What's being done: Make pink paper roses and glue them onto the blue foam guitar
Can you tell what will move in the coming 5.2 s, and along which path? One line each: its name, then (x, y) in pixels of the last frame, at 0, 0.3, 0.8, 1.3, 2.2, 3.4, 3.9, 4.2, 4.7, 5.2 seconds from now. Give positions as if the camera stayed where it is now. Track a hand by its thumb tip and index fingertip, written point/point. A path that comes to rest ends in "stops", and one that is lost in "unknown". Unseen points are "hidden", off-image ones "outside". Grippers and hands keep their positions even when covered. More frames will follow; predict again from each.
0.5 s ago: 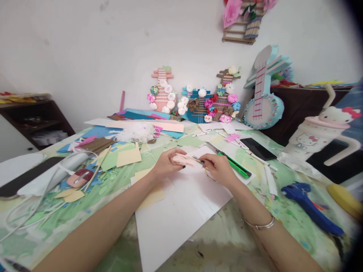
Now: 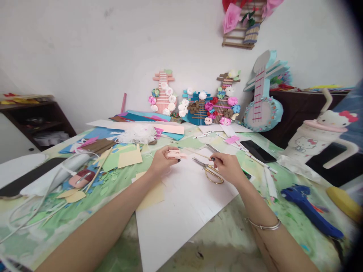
pale pink paper petal strip: (176, 154) (184, 160) (188, 171) (188, 173) (187, 166) (189, 179) (189, 182) (188, 182) stops
thin wooden skewer: (210, 159) (202, 149) (198, 150) (196, 154) (202, 150) (193, 155) (192, 156) (190, 156) (190, 157) (194, 155)
left hand: (182, 161)/(179, 151) (189, 168)/(186, 155) (193, 165)/(195, 162) (191, 171)/(192, 166) (182, 160)/(180, 159) (192, 170)/(190, 165) (192, 170)/(192, 168) (192, 170)/(190, 168) stops
right hand: (216, 160)/(210, 162) (200, 161)/(200, 159) (199, 167)/(201, 161) (197, 168)/(194, 168) (201, 166)/(198, 163) (192, 173)/(194, 169) stops

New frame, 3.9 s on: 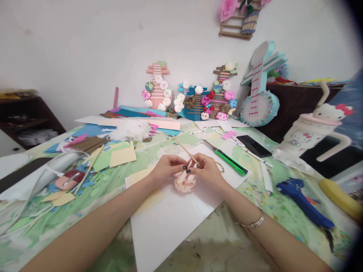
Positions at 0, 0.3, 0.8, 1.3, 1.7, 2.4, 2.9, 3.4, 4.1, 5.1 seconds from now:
pale pink paper petal strip: (185, 180) (184, 180) (184, 182) (183, 183) (185, 182) (186, 169) (187, 171) stops

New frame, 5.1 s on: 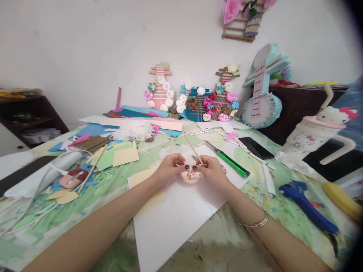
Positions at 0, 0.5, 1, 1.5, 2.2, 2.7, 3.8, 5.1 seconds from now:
pale pink paper petal strip: (191, 172) (191, 172) (191, 172) (188, 175) (187, 180) stops
thin wooden skewer: (196, 153) (197, 151) (195, 152) (189, 157) (188, 162) stops
left hand: (192, 168)/(185, 165) (192, 166)/(184, 163) (192, 170)/(186, 163) (191, 164)/(189, 165) (193, 166)/(192, 165) (190, 163)/(192, 163) (192, 167)/(192, 166) (193, 171)/(192, 168)
right hand: (192, 168)/(196, 166) (194, 166)/(196, 162) (193, 166)/(194, 163) (194, 164)/(192, 166) (200, 164)/(189, 159) (199, 165)/(187, 162) (194, 164)/(196, 171) (193, 165)/(198, 170)

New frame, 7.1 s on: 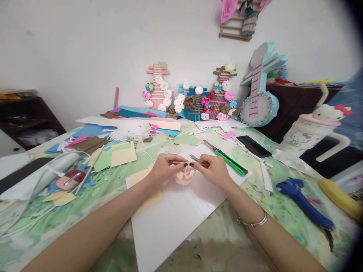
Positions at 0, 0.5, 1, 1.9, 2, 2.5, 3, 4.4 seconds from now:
pale pink paper petal strip: (184, 175) (186, 171) (187, 171) (187, 164) (187, 164) (183, 171) (183, 177) (183, 175)
left hand: (187, 165)/(187, 164) (186, 164)/(186, 161) (188, 166)/(188, 165) (187, 166)/(190, 164) (186, 165)/(190, 164) (174, 155)/(185, 151) (184, 167)/(188, 164) (182, 158)/(180, 155)

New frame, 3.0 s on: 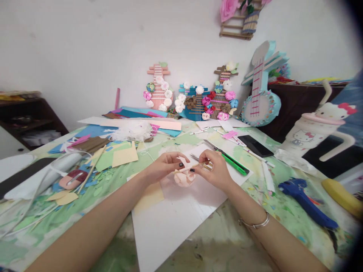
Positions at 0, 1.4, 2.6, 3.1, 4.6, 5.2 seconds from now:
left hand: (185, 167)/(188, 163) (183, 158)/(181, 155) (188, 166)/(185, 166) (189, 169)/(187, 168) stops
right hand: (191, 167)/(202, 165) (192, 165)/(202, 164) (193, 164)/(192, 162) (190, 170)/(193, 172) stops

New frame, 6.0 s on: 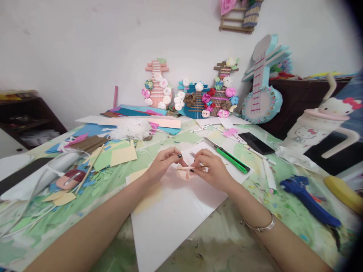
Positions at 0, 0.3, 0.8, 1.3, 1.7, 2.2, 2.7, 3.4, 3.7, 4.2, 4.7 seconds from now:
left hand: (183, 156)/(184, 159) (188, 167)/(192, 158) (187, 166)/(185, 165) (187, 165)/(185, 166) (187, 166)/(185, 166) (186, 166)/(184, 166) (186, 166)/(184, 165) (179, 155)/(186, 153) (180, 155)/(186, 156) (180, 155)/(187, 158) (182, 163)/(188, 155)

